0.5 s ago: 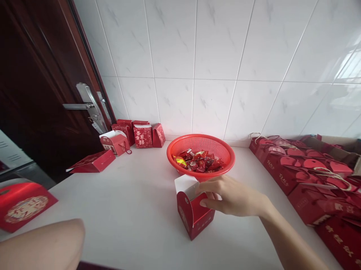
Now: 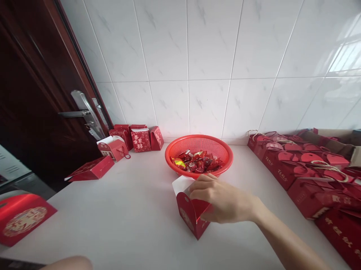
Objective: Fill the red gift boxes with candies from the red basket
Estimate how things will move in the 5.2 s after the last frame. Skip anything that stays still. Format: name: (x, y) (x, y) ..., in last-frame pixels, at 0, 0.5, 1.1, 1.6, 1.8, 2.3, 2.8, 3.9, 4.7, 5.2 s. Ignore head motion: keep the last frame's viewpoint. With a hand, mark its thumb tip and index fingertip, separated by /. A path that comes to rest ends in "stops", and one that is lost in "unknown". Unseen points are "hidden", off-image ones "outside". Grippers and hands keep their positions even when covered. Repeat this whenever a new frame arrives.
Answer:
red gift box with white interior: (193, 209) (193, 212) (180, 208) (181, 203) (184, 206) (188, 216) (189, 204) stops
right hand: (203, 214)/(193, 211) (202, 204)/(192, 204) (194, 204)/(191, 207) (196, 206)/(192, 199) (201, 211)/(198, 191) (200, 226)/(208, 201) (207, 182)/(209, 178) (202, 155)/(201, 157) (202, 157)/(201, 159) (200, 161)/(198, 161)

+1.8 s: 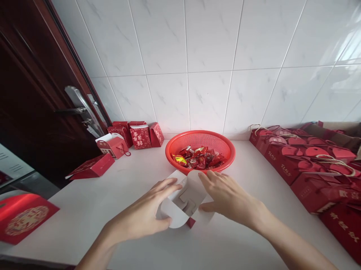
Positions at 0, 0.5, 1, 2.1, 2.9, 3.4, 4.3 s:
red gift box with white interior: (186, 202) (190, 212) (191, 201) stops
left hand: (165, 218)/(182, 186) (166, 228)/(183, 194) (179, 184)/(184, 174) (191, 162)/(197, 160) (192, 170)/(194, 166) (194, 164)/(197, 161) (200, 151)/(199, 154)
right hand: (203, 208)/(200, 188) (203, 224)/(210, 198) (209, 180)/(212, 175) (203, 151)/(202, 153) (203, 153)/(202, 155) (201, 158)/(199, 158) (206, 151)/(203, 151)

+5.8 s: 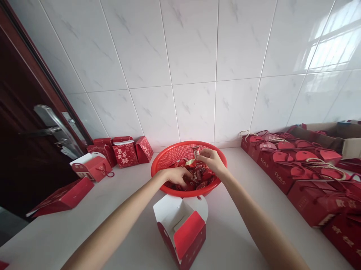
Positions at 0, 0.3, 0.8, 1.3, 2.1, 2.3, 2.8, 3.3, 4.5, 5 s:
left hand: (186, 189)/(191, 188) (186, 189)/(193, 189) (192, 169)/(195, 158) (191, 159)/(191, 151) (190, 156)/(192, 154) (188, 154)/(190, 153) (191, 163)/(194, 153) (192, 160)/(191, 155) (190, 161)/(189, 158) (192, 162)/(191, 159)
right hand: (196, 156)/(199, 157) (197, 156)/(199, 156) (202, 152)/(204, 153) (197, 154)/(203, 154) (195, 160)/(199, 156) (195, 162)/(197, 158) (193, 160)/(197, 159) (195, 160)/(197, 158) (192, 163)/(198, 160) (191, 158)/(193, 161)

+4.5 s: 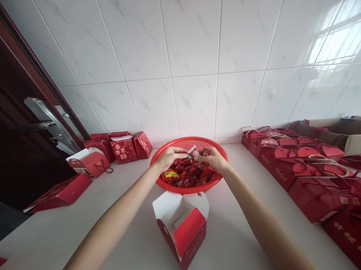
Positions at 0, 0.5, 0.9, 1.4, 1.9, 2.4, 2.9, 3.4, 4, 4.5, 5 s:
handful of red wrapped candies: (195, 154) (194, 155) (194, 155) (202, 150) stops
left hand: (190, 157)/(189, 154) (192, 159)/(190, 155) (192, 157)/(193, 157) (186, 166)/(191, 166) (183, 186)/(185, 184) (179, 188)/(180, 183) (180, 191)/(177, 187) (192, 160)/(189, 165) (183, 158)/(192, 156) (183, 166)/(176, 173) (187, 182)/(181, 178)
right hand: (192, 159)/(198, 157) (191, 154)/(193, 157) (190, 156)/(190, 158) (197, 150)/(197, 150) (197, 150)/(198, 150) (198, 150)/(198, 150) (198, 149)/(198, 150) (201, 146)/(200, 147) (198, 147)/(198, 149) stops

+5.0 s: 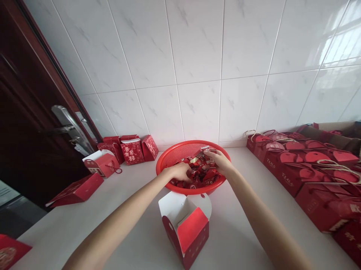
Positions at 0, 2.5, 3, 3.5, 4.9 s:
red gift box with white interior: (186, 226) hidden (189, 239) (187, 236) (181, 240)
handful of red wrapped candies: (206, 152) (194, 235) (182, 235) hidden hidden
right hand: (202, 151)/(201, 152) (205, 245)/(179, 237) (209, 232)/(189, 215) (200, 218)/(200, 219) (183, 221)/(186, 231)

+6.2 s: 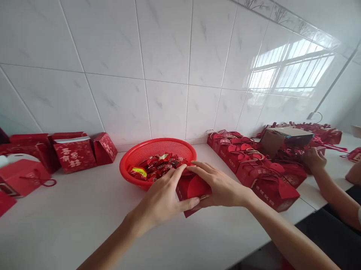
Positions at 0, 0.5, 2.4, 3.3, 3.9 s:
red gift box with white interior: (193, 192) (241, 132) hidden hidden hidden
red gift box with round gold emblem: (5, 203) (5, 203) (5, 203) hidden (103, 200)
left hand: (196, 197)/(186, 164) (210, 229)/(219, 219) (199, 235)/(203, 239) unknown
right hand: (193, 210)/(183, 170) (241, 139)/(243, 119) (197, 180)/(186, 185) (163, 240)/(150, 250) (162, 233)/(154, 237)

